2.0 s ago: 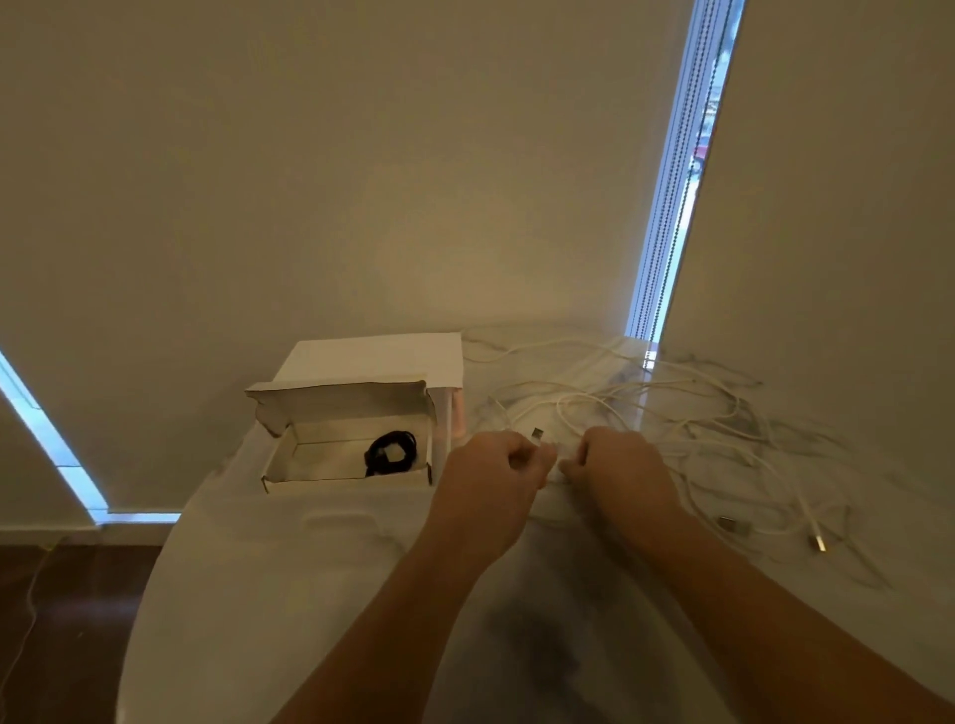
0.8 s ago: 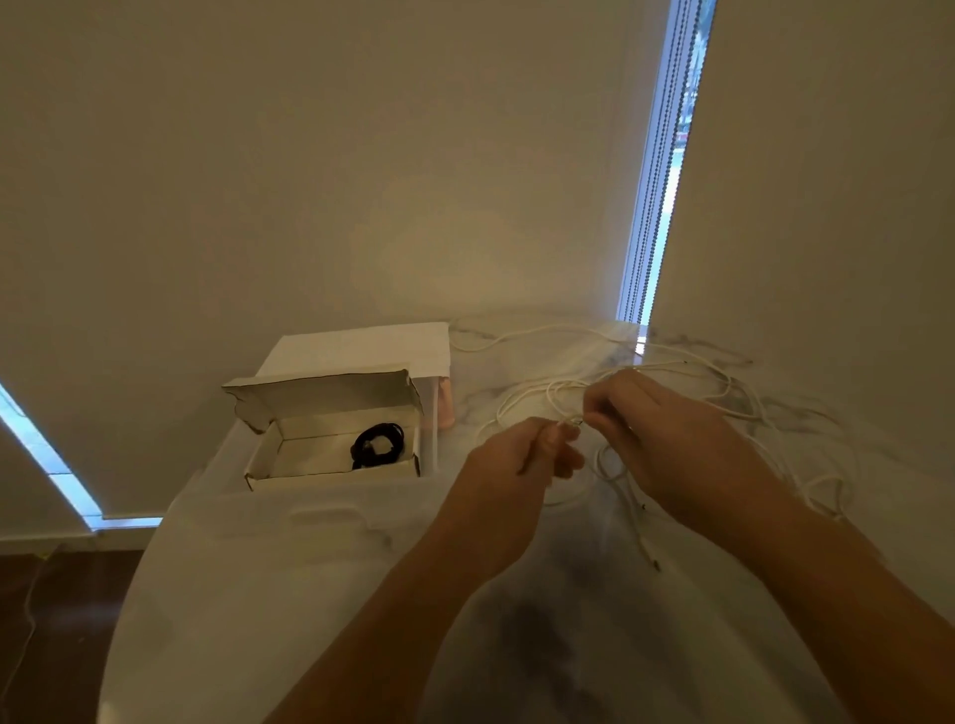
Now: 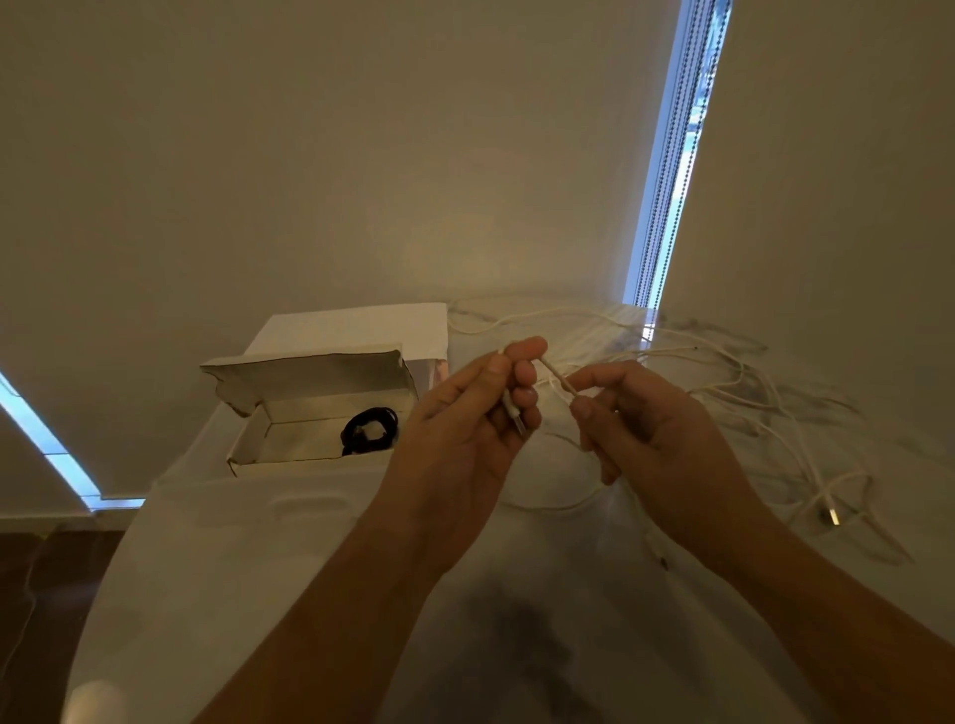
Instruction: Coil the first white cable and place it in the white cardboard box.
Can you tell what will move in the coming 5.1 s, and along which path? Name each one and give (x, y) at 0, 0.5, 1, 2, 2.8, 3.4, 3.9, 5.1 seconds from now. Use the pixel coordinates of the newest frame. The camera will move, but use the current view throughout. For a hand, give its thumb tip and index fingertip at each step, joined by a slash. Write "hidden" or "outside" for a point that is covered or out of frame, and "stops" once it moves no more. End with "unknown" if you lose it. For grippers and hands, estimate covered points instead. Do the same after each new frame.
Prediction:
off-white USB cable: (546, 373) (497, 374) (480, 390) (560, 414) (468, 370) (531, 420) (555, 428) (487, 397)
left hand: (500, 362)/(539, 347) (428, 338)/(449, 313) (406, 336)/(420, 311) (526, 403)/(574, 447) (431, 345)/(451, 322) (527, 389)/(566, 406) (535, 413)/(599, 448) (469, 365)/(491, 344)
right hand: (582, 403)/(569, 387) (568, 431)/(537, 389) (545, 464)/(526, 427) (600, 392)/(590, 391) (550, 453)/(523, 404) (539, 460)/(535, 464) (592, 400)/(587, 397) (518, 518)/(510, 497)

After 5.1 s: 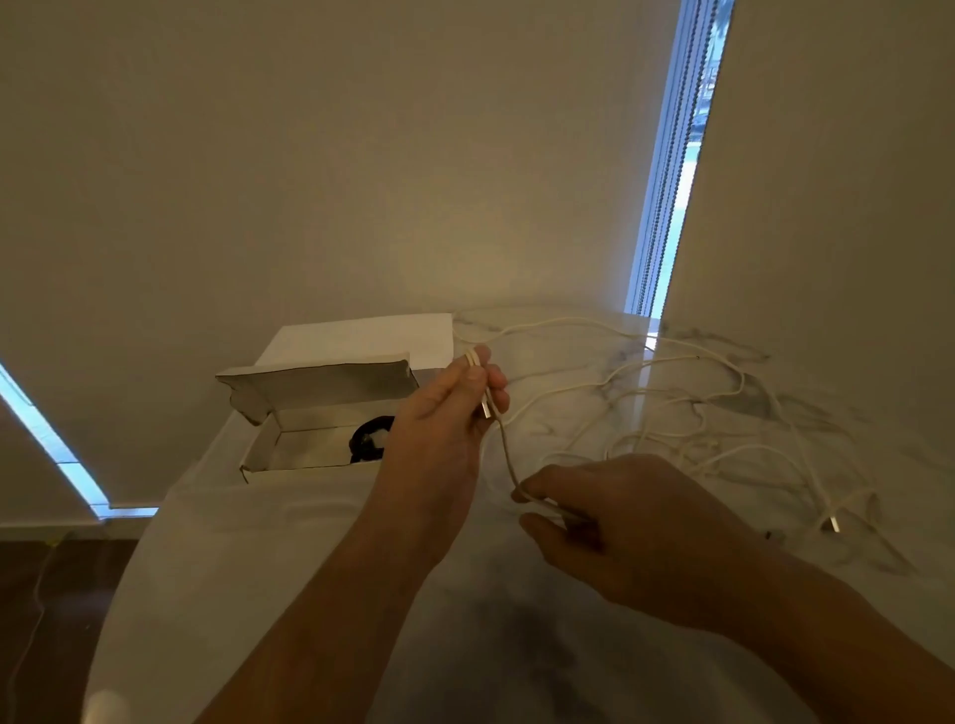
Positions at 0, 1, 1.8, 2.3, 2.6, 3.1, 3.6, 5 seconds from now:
off-white USB cable: (492, 406) (558, 440) (465, 387) (501, 404) (544, 441) (554, 448) (531, 418) (542, 457)
left hand: (475, 375)/(496, 355) (545, 426)/(591, 451) (438, 353)/(469, 339) (491, 380)/(517, 362) (542, 412)/(578, 431) (544, 436)/(594, 453) (515, 384)/(579, 389) (539, 421)/(569, 451)
right hand: (523, 523)/(515, 503) (602, 404)/(592, 402) (543, 477)/(517, 439) (534, 498)/(553, 512) (561, 452)/(564, 452) (601, 410)/(589, 405) (598, 411)/(575, 392) (558, 487)/(578, 491)

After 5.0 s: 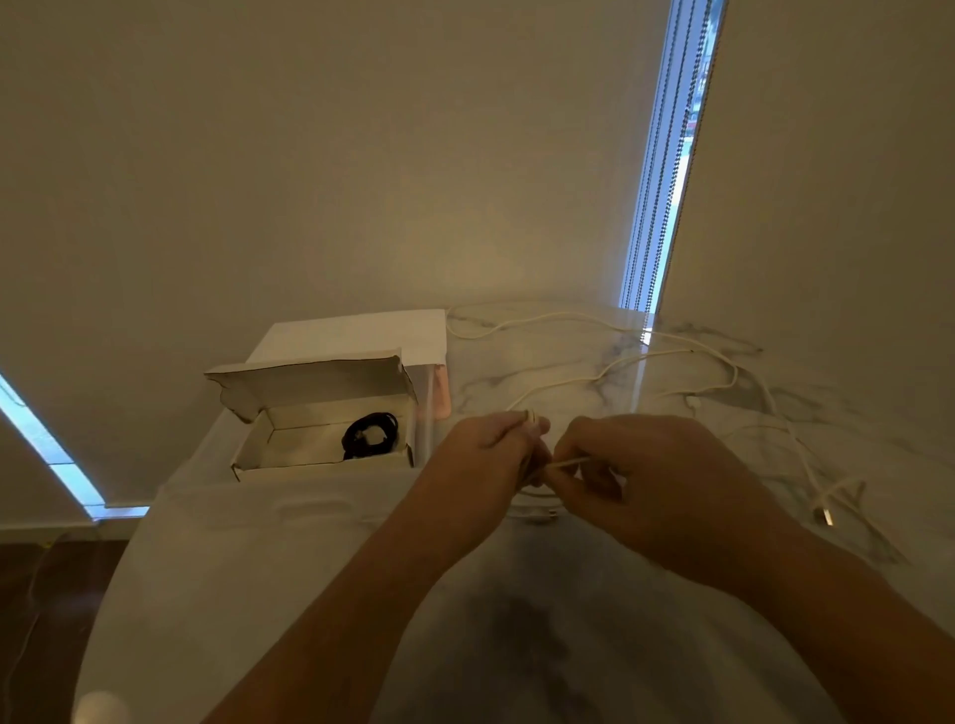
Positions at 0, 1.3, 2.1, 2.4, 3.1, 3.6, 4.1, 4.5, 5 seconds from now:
off-white USB cable: (534, 451) (507, 396) (457, 369) (487, 395) (539, 429) (522, 421) (477, 381) (457, 380) (505, 410)
left hand: (532, 415)/(561, 445) (476, 364)/(545, 366) (435, 345)/(462, 328) (483, 375)/(515, 402) (560, 423)/(573, 454) (512, 369)/(561, 386) (451, 346)/(494, 334) (443, 352)/(464, 338) (515, 397)/(546, 408)
right hand: (550, 481)/(570, 485) (576, 424)/(576, 445) (530, 481)/(520, 458) (538, 481)/(544, 476) (597, 400)/(581, 392) (574, 403)/(555, 393) (543, 444)/(520, 409) (507, 497)/(482, 461) (543, 472)/(546, 480)

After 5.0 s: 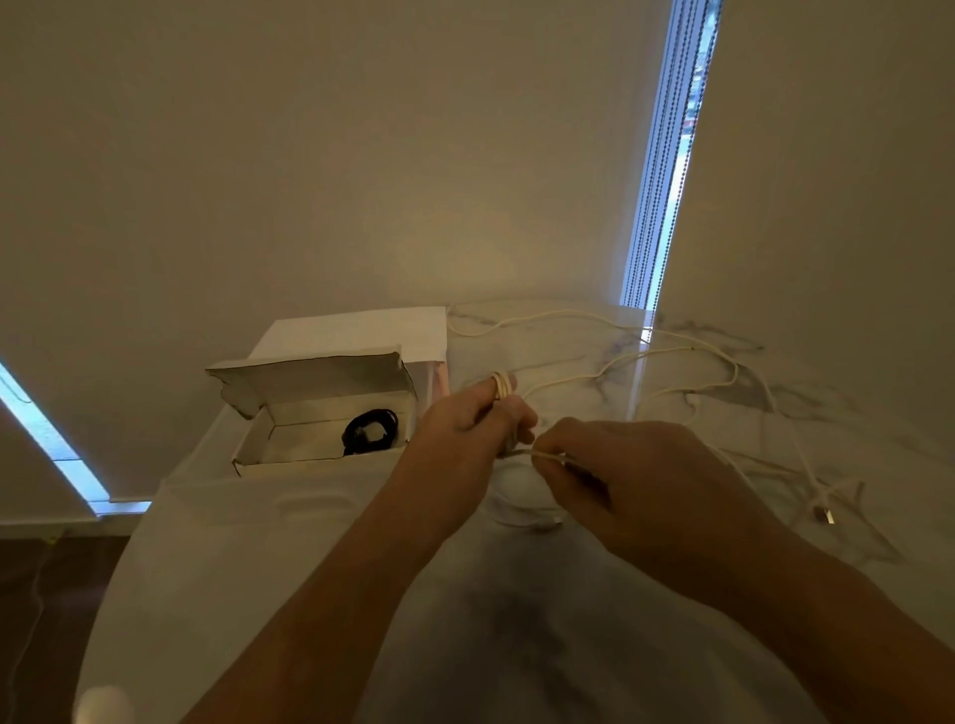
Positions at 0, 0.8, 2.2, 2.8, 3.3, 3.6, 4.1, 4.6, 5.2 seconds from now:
off-white USB cable: (504, 406) (538, 451) (473, 378) (533, 440) (538, 430) (501, 401) (491, 378) (471, 369) (486, 374)
left hand: (514, 394)/(545, 404) (539, 428)/(584, 442) (470, 361)/(490, 343) (533, 413)/(560, 454) (543, 403)/(572, 434) (493, 369)/(524, 398) (460, 335)/(503, 347) (444, 336)/(485, 325) (498, 373)/(529, 368)
right hand: (541, 468)/(545, 476) (636, 370)/(610, 347) (515, 494)/(530, 506) (574, 410)/(572, 415) (612, 393)/(615, 397) (633, 386)/(618, 392) (606, 411)/(585, 424) (538, 460)/(517, 450) (521, 491)/(535, 506)

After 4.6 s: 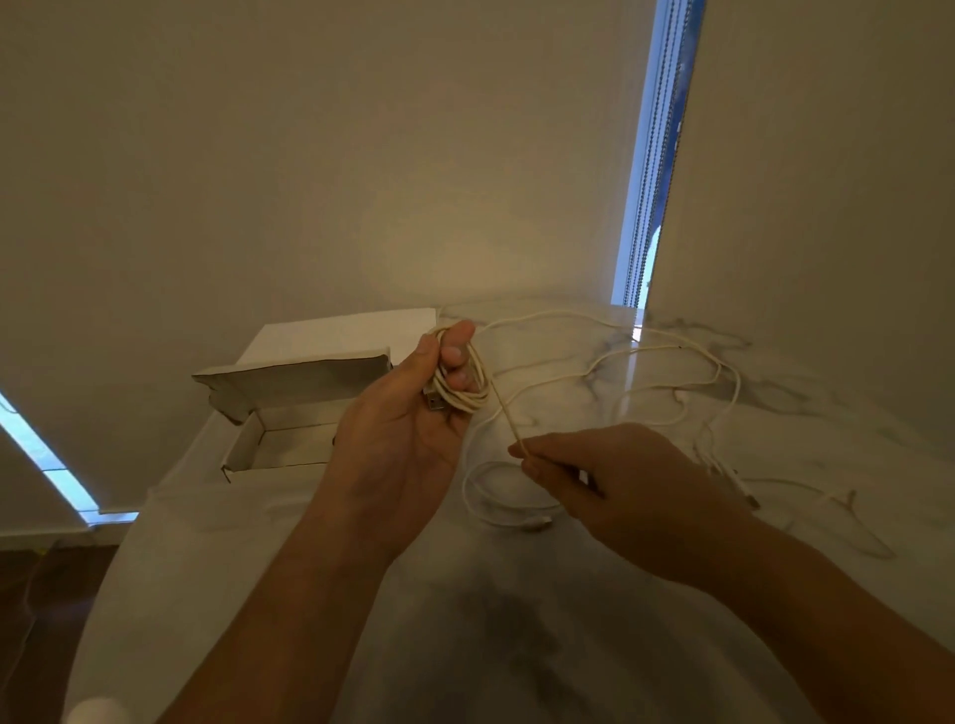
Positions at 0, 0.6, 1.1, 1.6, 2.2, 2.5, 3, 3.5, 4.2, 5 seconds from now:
off-white USB cable: (458, 372) (473, 376) (519, 453) (522, 460) (481, 392) (469, 372) (447, 352) (459, 372) (524, 438) (495, 403)
left hand: (430, 339)/(472, 328) (485, 375)/(516, 370) (519, 423)/(546, 469) (530, 426)/(562, 448) (458, 345)/(514, 359) (435, 332)/(491, 333) (411, 332)/(448, 315) (447, 360)/(470, 343) (527, 414)/(553, 436) (512, 409)/(532, 396)
right hand: (526, 461)/(506, 451) (509, 492)/(523, 507) (553, 429)/(560, 425) (586, 392)/(568, 378) (607, 380)/(586, 363) (595, 394)/(575, 381) (568, 429)/(552, 424) (516, 511)/(498, 486) (555, 425)/(557, 426) (581, 434)/(573, 424)

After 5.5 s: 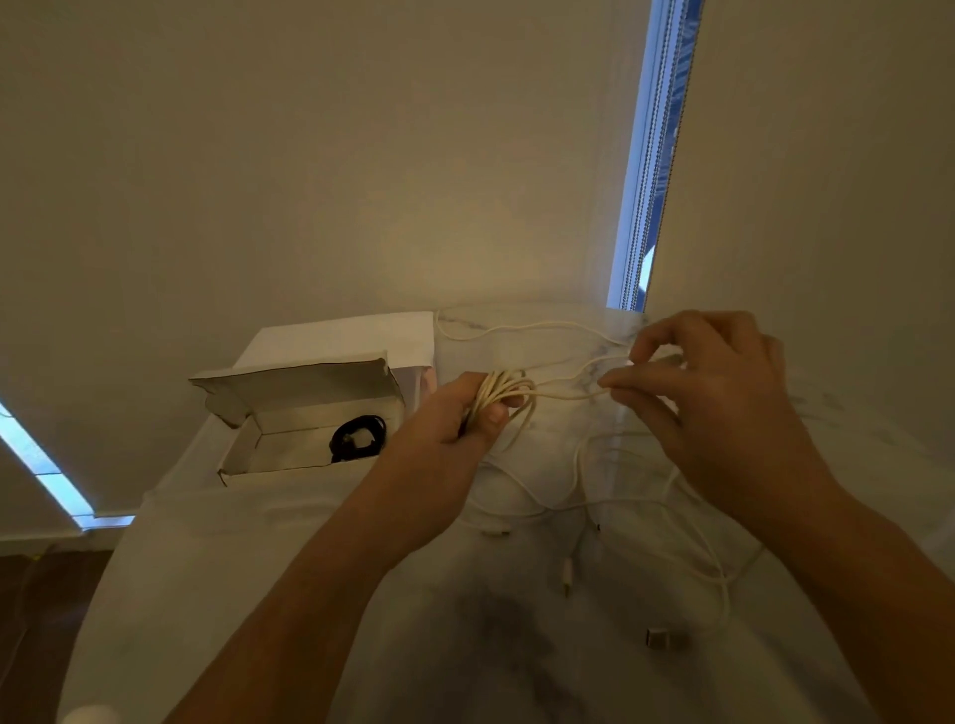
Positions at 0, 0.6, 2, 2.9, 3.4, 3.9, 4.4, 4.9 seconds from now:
off-white USB cable: (503, 403) (570, 434) (557, 423) (538, 412) (555, 431) (570, 431) (511, 386) (535, 381)
left hand: (501, 401)/(525, 394) (542, 423)/(575, 423) (528, 412)/(557, 398) (514, 404)/(541, 396) (534, 420)/(547, 407) (547, 427)/(557, 409) (487, 383)/(492, 362) (501, 384)/(511, 363)
right hand: (621, 397)/(614, 381) (643, 346)/(639, 330) (543, 442)/(544, 385) (583, 383)/(597, 368) (651, 344)/(677, 331) (689, 327)/(712, 316) (637, 360)/(645, 336) (597, 392)/(587, 379)

